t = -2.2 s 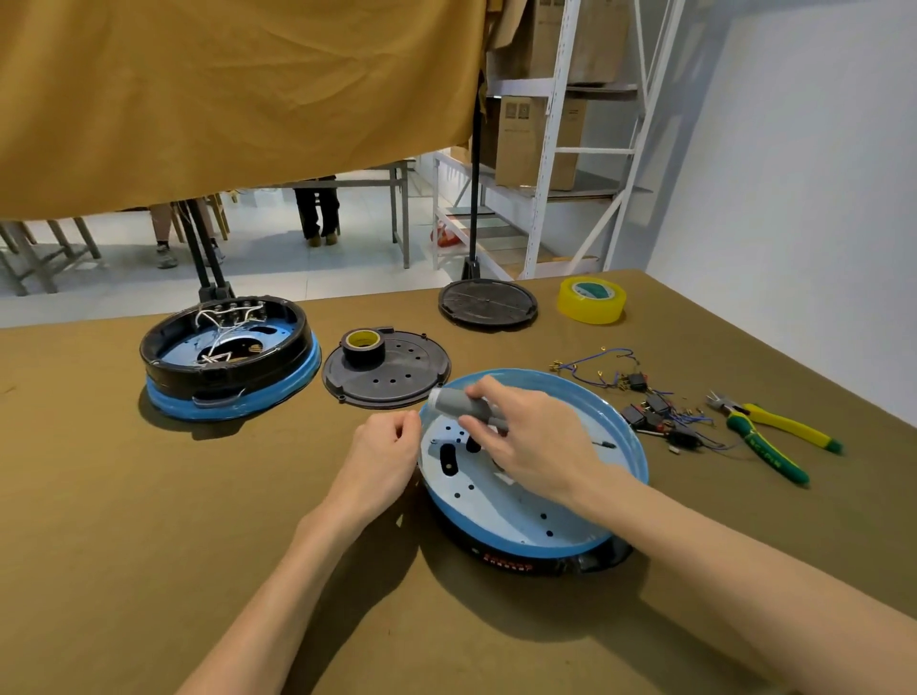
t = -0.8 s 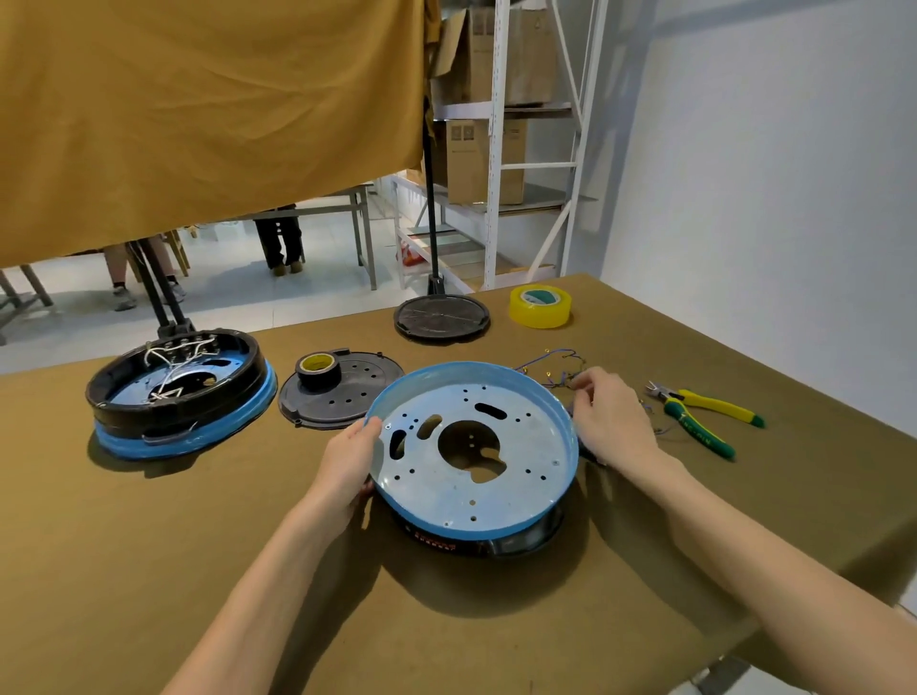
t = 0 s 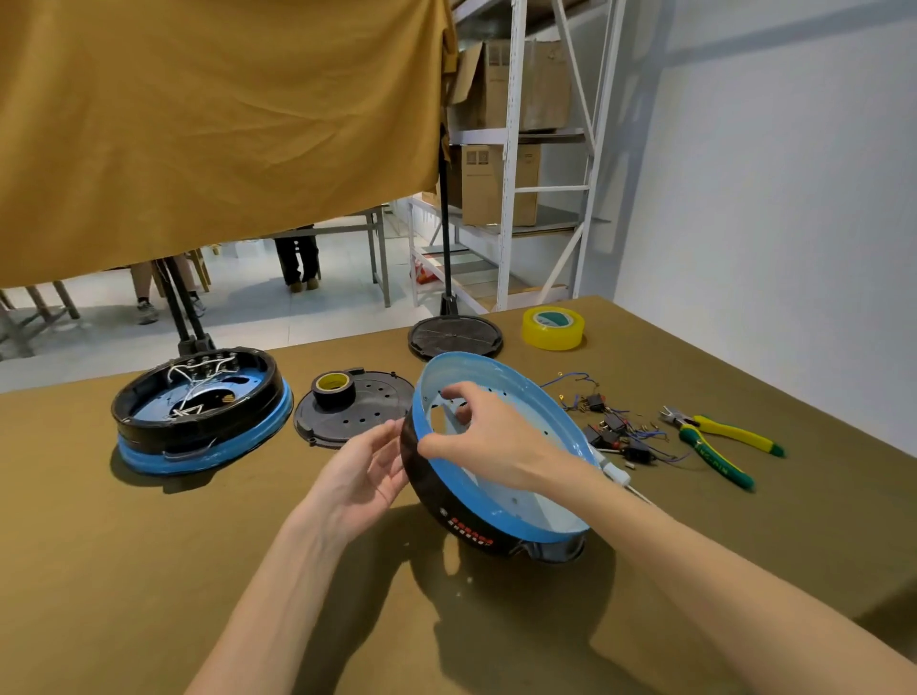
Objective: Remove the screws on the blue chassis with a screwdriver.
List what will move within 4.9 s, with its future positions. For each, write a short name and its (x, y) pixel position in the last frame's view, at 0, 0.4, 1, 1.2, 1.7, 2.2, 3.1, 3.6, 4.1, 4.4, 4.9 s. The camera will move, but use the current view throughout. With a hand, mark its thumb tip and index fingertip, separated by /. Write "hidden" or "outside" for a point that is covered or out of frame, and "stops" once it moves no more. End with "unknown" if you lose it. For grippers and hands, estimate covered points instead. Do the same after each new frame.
blue round chassis with black base: (499, 459) (497, 463) (498, 470) (503, 470) (507, 468) (474, 435) (503, 405) (481, 375) (515, 390) (464, 393) (472, 409)
left hand: (401, 427)/(411, 426) (401, 459)/(413, 457) (400, 463)/(407, 463) (405, 469)/(409, 471) (409, 468)/(419, 466) (392, 402)/(404, 390) (437, 356)/(440, 346) (441, 450)/(442, 470) (399, 411)/(431, 425) (383, 415)/(409, 423) (405, 446)/(401, 435)
right hand: (416, 445)/(435, 388) (413, 459)/(409, 411) (411, 419)/(408, 423) (410, 429)/(408, 426) (419, 412)/(417, 420) (421, 391)/(420, 399) (514, 359)/(495, 327) (483, 380)/(466, 346) (476, 441)/(455, 396) (438, 472)/(400, 437) (436, 458)/(425, 432)

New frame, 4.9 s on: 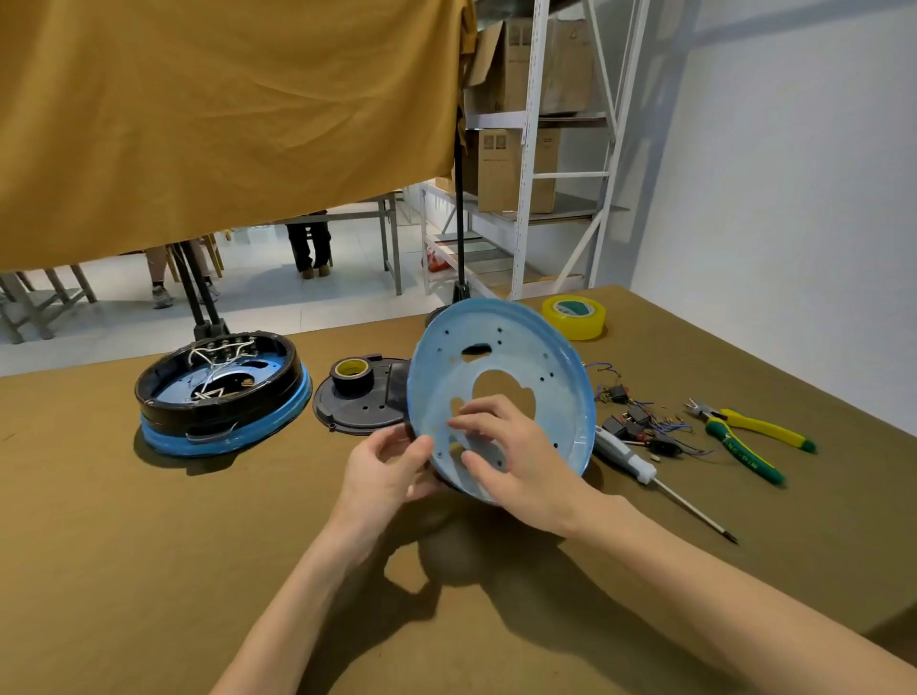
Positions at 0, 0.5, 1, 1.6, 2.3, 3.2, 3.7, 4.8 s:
blue round chassis with black base: (499, 397) (564, 372) (550, 385) (504, 360) (446, 373) (446, 430) (468, 452) (507, 509)
gray-handled screwdriver: (651, 477) (651, 477) (651, 477) (651, 477) (651, 477) (651, 477) (628, 413) (521, 327)
small silver screw: hidden hidden hidden hidden (548, 453) (592, 435) (618, 425) (618, 425)
left hand: (431, 433)/(425, 422) (511, 450)/(490, 365) (508, 459)/(487, 382) (480, 442)/(439, 376) (389, 387)/(386, 408) (421, 455)/(403, 459) (397, 464)/(367, 535) (500, 404)/(510, 399)
right hand: (462, 446)/(450, 420) (546, 397)/(532, 387) (508, 439)/(493, 423) (465, 419)/(468, 414) (550, 458)/(558, 463) (578, 438)/(585, 440) (603, 405)/(615, 395) (509, 286)/(508, 295)

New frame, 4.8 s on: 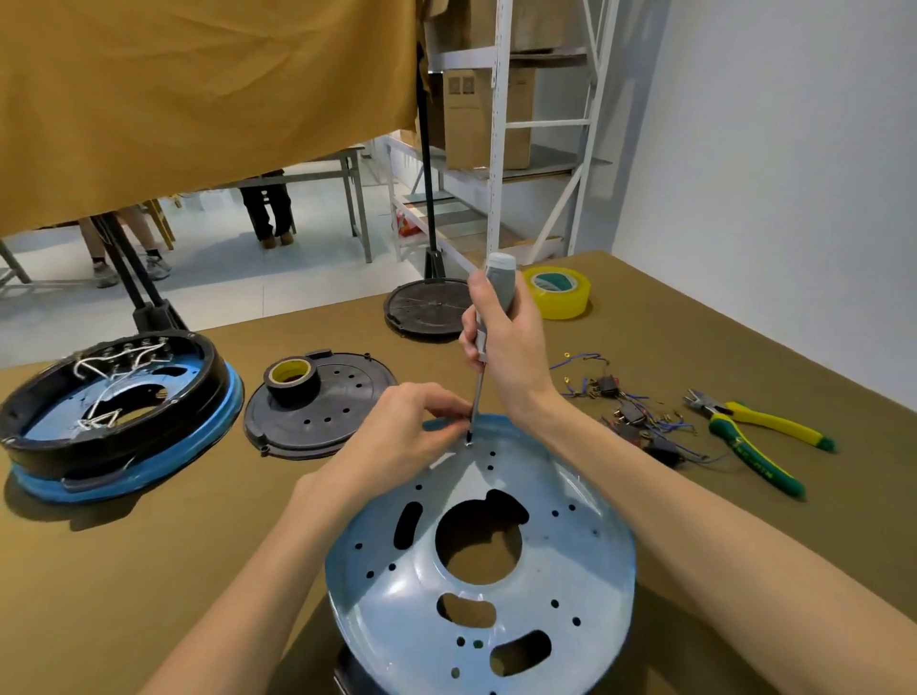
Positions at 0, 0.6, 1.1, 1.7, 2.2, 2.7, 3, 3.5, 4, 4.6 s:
gray-handled screwdriver: (487, 337) (475, 339) (467, 351) (467, 359) (481, 361) (472, 362) (467, 351) (467, 359) (474, 360) (465, 358)
right hand: (472, 273)/(472, 284) (453, 296)/(462, 306) (421, 304)/(448, 329) (430, 318)/(480, 323) (441, 331)/(510, 323) (433, 333)/(481, 326) (436, 357)/(439, 306) (422, 322)/(485, 313) (429, 341)/(487, 325) (484, 348)/(437, 351)

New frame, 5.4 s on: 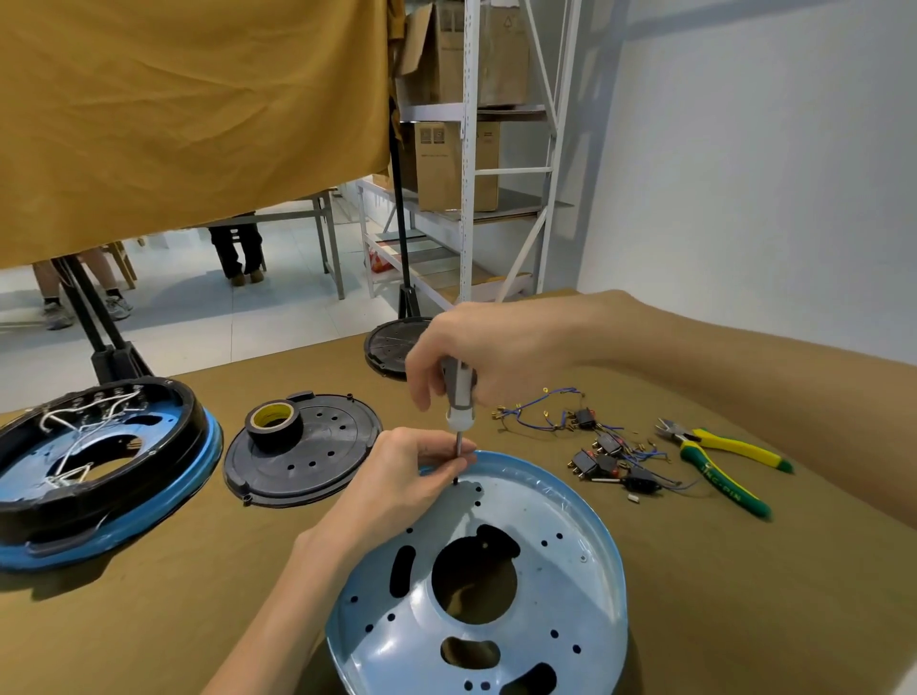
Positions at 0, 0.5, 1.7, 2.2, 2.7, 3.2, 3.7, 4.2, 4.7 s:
blue round chassis with black base: (476, 582) (476, 581) (475, 582) (476, 581) (475, 581) (476, 579) (470, 582) (407, 580) (407, 490)
gray-handled screwdriver: (460, 401) (455, 393) (475, 404) (468, 408) (473, 399) (550, 388) (561, 464) (575, 493) (600, 546)
left hand: (463, 459)/(474, 445) (465, 459)/(472, 450) (463, 463)/(472, 447) (464, 465)/(471, 448) (451, 473)/(471, 452) (453, 479)/(468, 430) (423, 478)/(402, 502) (359, 453)/(362, 491) (398, 443)/(395, 376)
right hand: (469, 390)/(423, 398) (429, 413)/(426, 364) (431, 385)/(456, 351) (430, 385)/(467, 376) (456, 413)/(433, 365) (551, 357)/(558, 365) (555, 464)/(556, 461) (460, 483)/(459, 438) (454, 387)/(483, 350)

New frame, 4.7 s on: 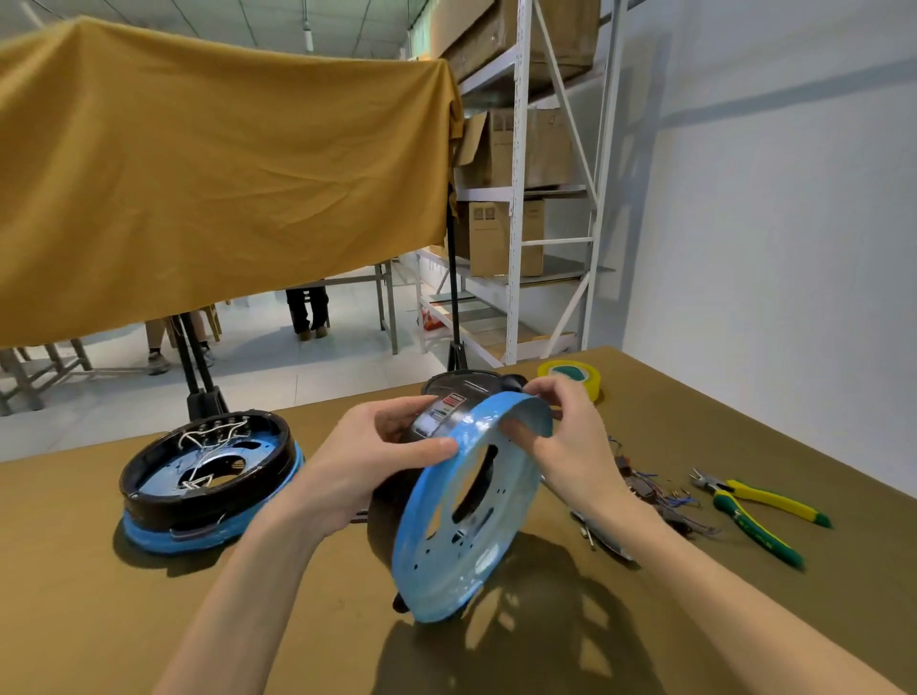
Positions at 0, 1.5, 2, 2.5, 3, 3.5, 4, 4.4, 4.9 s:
blue round chassis with black base: (461, 496) (510, 453) (482, 498) (486, 510) (494, 525) (494, 539) (496, 531) (485, 556) (484, 547)
left hand: (458, 451)/(455, 406) (416, 504)/(438, 499) (423, 536)/(420, 523) (428, 529)/(415, 535) (386, 508)/(423, 521) (399, 537)/(473, 556) (408, 524)/(473, 552) (379, 510)/(372, 481) (537, 643)/(543, 579)
right hand: (499, 420)/(522, 392) (518, 527)/(485, 492) (525, 605)/(501, 542) (507, 574)/(511, 578) (506, 553)/(514, 567) (530, 581)/(524, 581) (528, 550)/(523, 550) (512, 608)/(529, 604) (576, 589)/(606, 537)

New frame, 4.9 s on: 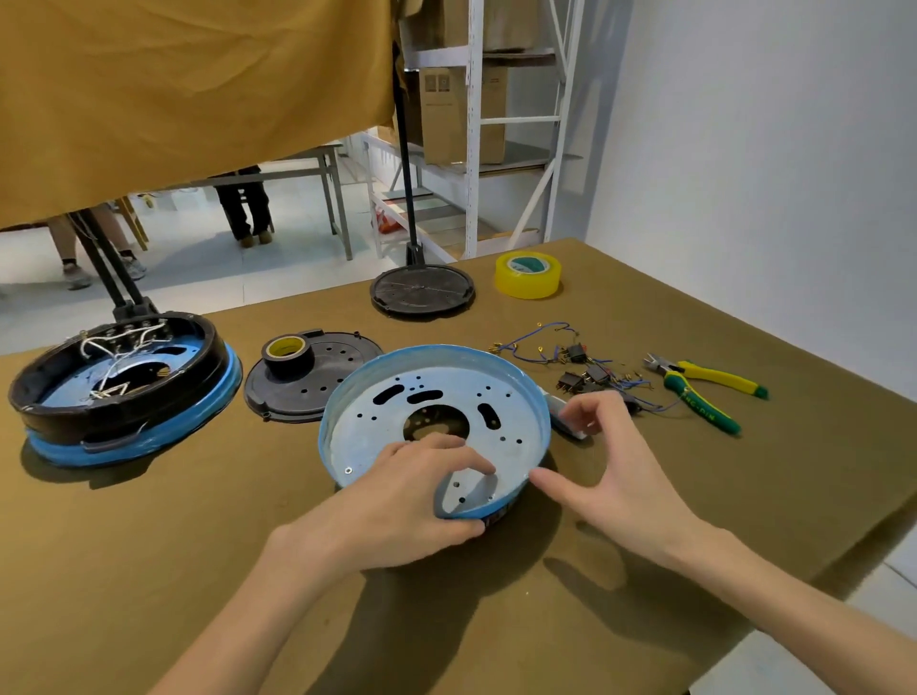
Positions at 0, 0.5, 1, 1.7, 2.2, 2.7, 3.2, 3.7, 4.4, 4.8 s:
blue round chassis with black base: (434, 436) (426, 424) (422, 418) (423, 426) (424, 427) (429, 436) stops
gray-handled screwdriver: (565, 418) (565, 418) (565, 418) (565, 418) (565, 418) (565, 418) (564, 383) (464, 318) (499, 347) (514, 344)
left hand: (487, 520)/(495, 462) (515, 481)/(502, 421) (520, 454)/(518, 429) (510, 438)/(524, 430) (523, 425)/(516, 431) (509, 423)/(512, 428) (328, 397)/(379, 386) (367, 394)/(393, 391) (508, 445)/(518, 445) (510, 444)/(526, 438)
right hand: (527, 468)/(559, 417) (509, 430)/(514, 457) (516, 416)/(511, 443) (514, 422)/(515, 437) (520, 428)/(512, 443) (523, 416)/(532, 448) (564, 388)/(576, 387) (476, 268)/(487, 286) (489, 291)/(497, 310) (485, 300)/(523, 312)

